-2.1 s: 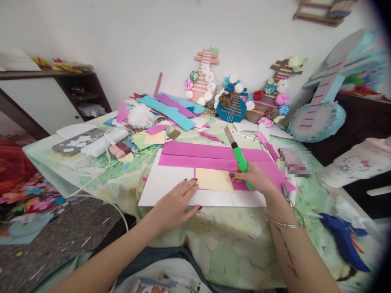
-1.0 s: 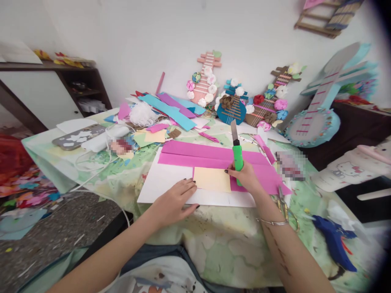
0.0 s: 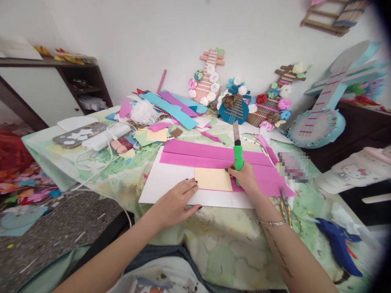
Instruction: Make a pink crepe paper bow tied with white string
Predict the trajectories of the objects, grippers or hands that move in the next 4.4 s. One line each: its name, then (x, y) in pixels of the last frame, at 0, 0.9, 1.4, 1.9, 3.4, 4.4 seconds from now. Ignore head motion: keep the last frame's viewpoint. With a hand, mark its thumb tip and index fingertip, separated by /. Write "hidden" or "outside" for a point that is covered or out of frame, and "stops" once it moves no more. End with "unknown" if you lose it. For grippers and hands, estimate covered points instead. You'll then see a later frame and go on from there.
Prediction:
green utility knife: (238, 155) (236, 155) (235, 155) (233, 154) (264, 161) (253, 156)
right hand: (229, 170)/(231, 168) (229, 171)/(229, 169) (229, 172)/(229, 169) (229, 172)/(229, 169) (277, 150)/(259, 159) (254, 158)/(253, 153)

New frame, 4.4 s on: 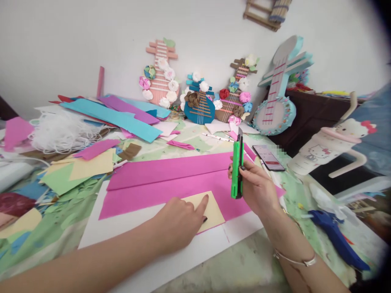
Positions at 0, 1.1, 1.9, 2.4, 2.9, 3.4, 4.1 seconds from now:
green utility knife: (238, 167) (227, 173) (226, 173) (221, 176) (221, 177) (244, 159) (249, 173)
left hand: (201, 218)/(208, 197) (202, 217)/(209, 197) (202, 218)/(208, 196) (202, 218)/(208, 197) (202, 218)/(208, 196) (200, 217)/(209, 197) (205, 218)/(207, 207)
right hand: (239, 169)/(237, 163) (229, 184)/(225, 166) (223, 179)/(223, 165) (217, 180)/(215, 162) (219, 181)/(225, 152) (258, 177)/(240, 152) (233, 167)/(226, 161)

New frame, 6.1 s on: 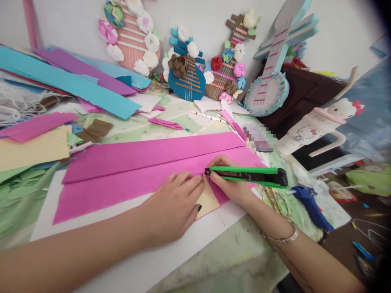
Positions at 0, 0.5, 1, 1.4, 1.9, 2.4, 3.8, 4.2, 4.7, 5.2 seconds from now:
left hand: (200, 204)/(206, 188) (199, 199)/(206, 187) (199, 199)/(206, 188) (198, 197)/(204, 188) (189, 192)/(202, 186) (159, 222)/(196, 202) (190, 221)/(207, 196) (195, 207)/(206, 195) stops

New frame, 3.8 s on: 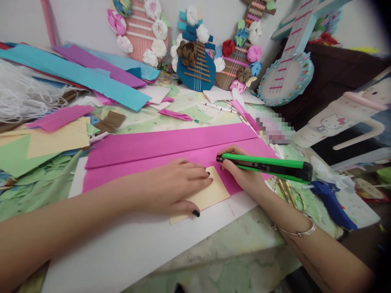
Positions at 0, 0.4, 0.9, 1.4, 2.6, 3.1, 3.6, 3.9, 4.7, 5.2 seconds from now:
left hand: (200, 208)/(217, 186) (205, 196)/(215, 185) stops
right hand: (224, 160)/(219, 157) (223, 161)/(219, 160) (222, 162)/(218, 161) (221, 163)/(219, 164) (222, 163)/(219, 163) (221, 163)/(219, 164) (222, 163)/(219, 164) stops

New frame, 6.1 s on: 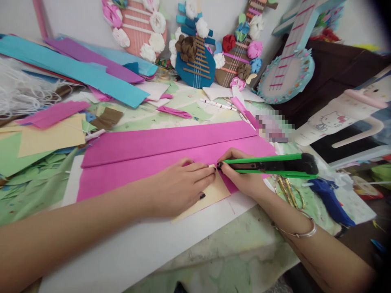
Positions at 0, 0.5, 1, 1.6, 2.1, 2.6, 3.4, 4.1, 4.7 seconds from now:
green utility knife: (268, 165) (268, 165) (268, 164) (269, 165) (292, 166) (275, 193) (272, 196) (270, 198) (272, 200)
right hand: (223, 164)/(222, 166) (223, 164)/(222, 167) (223, 165)/(222, 168) (224, 166)/(222, 168) (239, 161)/(230, 162) (234, 178)/(230, 167) (232, 177)/(227, 169) stops

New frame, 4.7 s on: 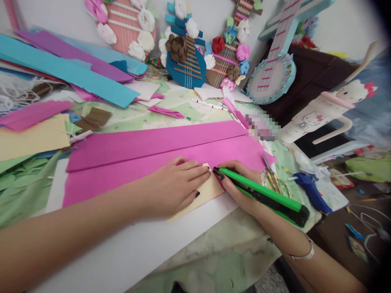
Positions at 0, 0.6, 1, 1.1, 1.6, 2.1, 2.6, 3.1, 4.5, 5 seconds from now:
green utility knife: (261, 194) (263, 196) (264, 196) (267, 197) (267, 199) (271, 200) (273, 207) (275, 209) (276, 220) (279, 222)
left hand: (199, 192)/(214, 178) (200, 192)/(213, 178) (202, 192)/(215, 177) (201, 192)/(215, 177) (201, 192)/(215, 178) (201, 193)/(216, 179) (201, 193)/(218, 181) (200, 194)/(219, 182) (200, 194)/(219, 184) (201, 195)/(220, 186)
right hand: (224, 175)/(219, 168) (225, 178)/(220, 171) (226, 178)/(220, 171) (226, 178)/(221, 173) (225, 180)/(221, 174) (225, 183)/(222, 174) (227, 185)/(223, 176) (229, 187)/(224, 180) (232, 193)/(226, 184) (232, 194)/(227, 186)

